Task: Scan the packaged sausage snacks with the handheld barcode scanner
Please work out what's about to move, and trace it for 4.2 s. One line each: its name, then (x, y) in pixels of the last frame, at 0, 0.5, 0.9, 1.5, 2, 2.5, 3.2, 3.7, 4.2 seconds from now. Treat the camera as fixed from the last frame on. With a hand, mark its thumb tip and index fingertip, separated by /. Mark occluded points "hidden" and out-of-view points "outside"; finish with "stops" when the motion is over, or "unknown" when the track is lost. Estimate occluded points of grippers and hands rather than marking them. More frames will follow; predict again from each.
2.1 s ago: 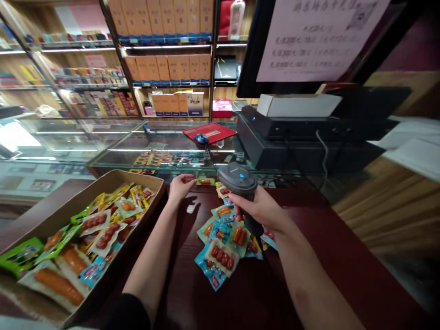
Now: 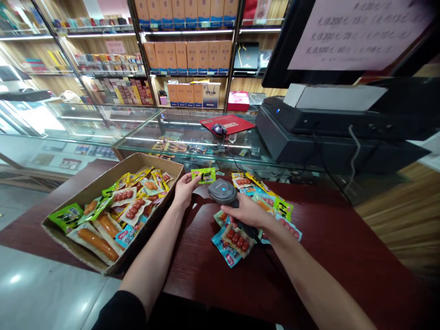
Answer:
handheld barcode scanner: (225, 194) (225, 192) (228, 191) (223, 196) (234, 200) (294, 258) (287, 308) (230, 282) hidden
green sausage packet: (203, 175) (204, 175) (205, 176) (130, 172) (126, 185) hidden hidden hidden hidden
yellow mini sausage packet: (237, 240) (237, 240) (237, 240) (237, 240) (237, 240) (235, 242) (229, 233) (198, 221) (207, 215)
left hand: (202, 177)/(198, 175) (202, 176)/(198, 174) (204, 178)/(200, 175) (128, 177)/(124, 174) (172, 190)/(170, 186) (241, 255)/(244, 239) (230, 239)/(231, 237) (199, 233)/(202, 220) (214, 217)/(211, 204)
right hand: (219, 209)/(226, 208) (221, 207)/(222, 203) (222, 206)/(224, 203) (217, 212)/(223, 211) (225, 217)/(236, 223) (274, 277)/(281, 281) (261, 326)/(267, 328) (212, 303)/(222, 307) unknown

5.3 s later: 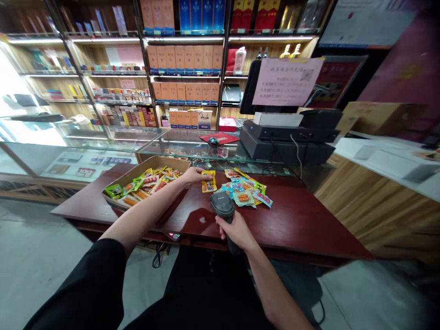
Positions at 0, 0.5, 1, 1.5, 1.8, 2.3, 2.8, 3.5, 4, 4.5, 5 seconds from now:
handheld barcode scanner: (223, 207) (204, 200) (227, 200) (254, 211) (254, 211) (246, 213) (235, 208) (237, 206) (234, 204) (203, 195) (219, 192)
yellow mini sausage packet: (209, 181) (141, 182) stops
blue mini sausage packet: (224, 213) (224, 213) (224, 213) (224, 215) (225, 216) (222, 210) (223, 191) (222, 191) (213, 186) (184, 186) (154, 186)
left hand: (214, 179)/(211, 176) (158, 161)/(156, 159) (200, 183)/(198, 181) (228, 213)/(223, 204) (227, 219)/(223, 207) (229, 210)/(225, 203) (228, 193)/(222, 187) (226, 193)/(224, 186) (219, 187)/(213, 181) (155, 166)/(150, 162) (193, 172)/(189, 170)
right hand: (215, 217)/(219, 220) (197, 210)/(201, 212) (217, 209)/(221, 214) (243, 218)/(246, 225) (243, 219)/(245, 227) (236, 222)/(239, 228) (228, 219)/(232, 223) (228, 217)/(232, 220) (224, 214)/(228, 217) (195, 207)/(200, 209) (211, 202)/(215, 205)

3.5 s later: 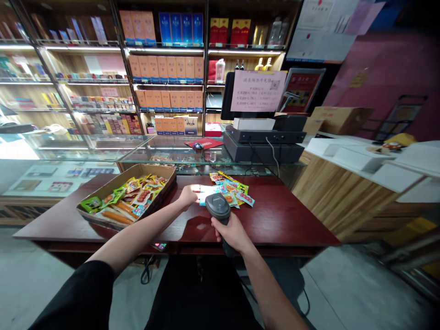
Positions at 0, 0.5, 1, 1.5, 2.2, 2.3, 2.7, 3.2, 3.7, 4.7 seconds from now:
handheld barcode scanner: (219, 208) (215, 206) (185, 200) (201, 196) (233, 193) (232, 193) (225, 193) (215, 175) (215, 177) (184, 176)
blue mini sausage packet: (207, 194) (197, 191) (166, 193) (137, 195) stops
blue mini sausage packet: (211, 198) (211, 198) (211, 198) (212, 199) (213, 199) (213, 199) (202, 189) (201, 165) (201, 168) hidden
left hand: (209, 196)/(208, 189) (201, 191)/(196, 185) (136, 174)/(131, 171) (175, 178)/(172, 176) (215, 199)/(214, 192) (214, 201)/(214, 193) (203, 189)/(198, 187) (202, 166)/(196, 166) (201, 170)/(197, 167) (139, 163)/(134, 165)
right hand: (210, 219)/(215, 222) (206, 216)/(211, 220) (177, 212)/(183, 214) (193, 207)/(198, 209) (226, 200)/(229, 203) (225, 200)/(228, 203) (218, 201)/(223, 203) (208, 184)/(212, 187) (208, 185)/(211, 189) (178, 184)/(183, 189)

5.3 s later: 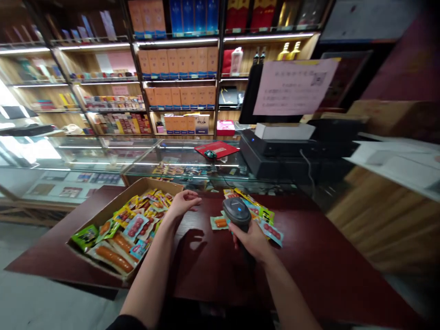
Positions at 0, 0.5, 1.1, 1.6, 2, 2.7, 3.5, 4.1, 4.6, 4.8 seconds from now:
handheld barcode scanner: (237, 214) (278, 227) (283, 232) (279, 232) (268, 232) (215, 212) (218, 213) (208, 214) (262, 223) (273, 231)
green sausage packet: (248, 235) (248, 235) (251, 236) (237, 229) (225, 224) (197, 188) (195, 188) hidden hidden hidden
left hand: (204, 199)/(198, 196) (240, 225)/(234, 222) (251, 247)/(253, 235) unknown
right hand: (226, 223)/(232, 229) (265, 234)/(269, 243) (271, 239)/(274, 248) (267, 238)/(270, 248) (258, 238)/(259, 244) (206, 225)/(212, 229) (208, 226)/(215, 229) (199, 227)/(205, 229) (250, 231)/(254, 237) (262, 237)/(264, 242)

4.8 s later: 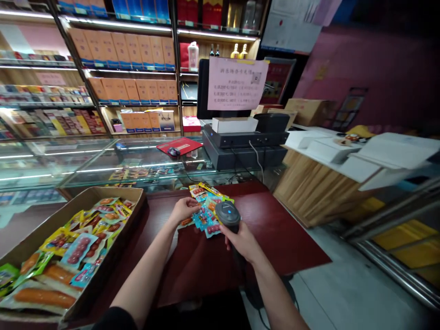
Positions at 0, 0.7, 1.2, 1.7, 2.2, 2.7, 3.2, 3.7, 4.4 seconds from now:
handheld barcode scanner: (228, 216) (228, 220) (219, 224) (218, 224) (201, 217) (172, 218) (211, 213) (233, 219) (229, 226)
blue mini sausage packet: (201, 218) (201, 212) (196, 204) (199, 204) (161, 200) (104, 227) stops
left hand: (203, 209)/(198, 205) (207, 215)/(201, 210) (200, 209)/(194, 204) (200, 210)/(196, 205) (162, 206)/(156, 202) (77, 210)/(71, 205) (169, 204)/(165, 201) (199, 215)/(197, 212) (201, 218)/(198, 212)
right hand: (219, 225)/(222, 228) (219, 230)/(222, 232) (214, 235)/(215, 234) (214, 236)/(214, 235) (193, 231)/(200, 231) (163, 233)/(172, 233) (201, 226)/(207, 229) (224, 229)/(227, 231) (221, 237)/(225, 239)

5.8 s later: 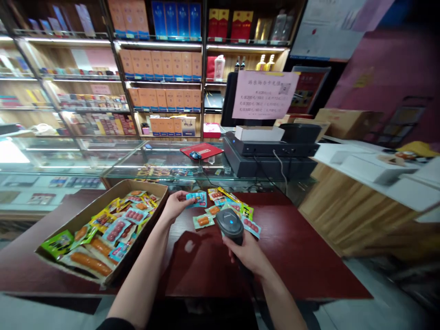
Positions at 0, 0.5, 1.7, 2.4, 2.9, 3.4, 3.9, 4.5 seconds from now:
handheld barcode scanner: (230, 225) (193, 217) (244, 221) (240, 225) (237, 230) (238, 230) (224, 224) (192, 220)
blue mini sausage packet: (197, 199) (121, 200) (121, 200) (121, 200) (121, 200) (121, 200) (121, 200) hidden
green sausage packet: (203, 220) (203, 220) (207, 216) (217, 196) (220, 201) (220, 202) (189, 195) (95, 237)
left hand: (196, 199)/(191, 197) (111, 189)/(107, 188) (203, 223)/(204, 220) (217, 200)/(210, 198) (220, 205)/(212, 201) (222, 206)/(213, 201) (190, 198)/(182, 195) (113, 193)/(110, 192)
right hand: (221, 237)/(227, 236) (185, 230)/(192, 231) (236, 228)/(236, 232) (233, 234)/(233, 233) (231, 240)/(233, 241) (232, 239)/(233, 240) (216, 235)/(222, 235) (185, 232)/(193, 233)

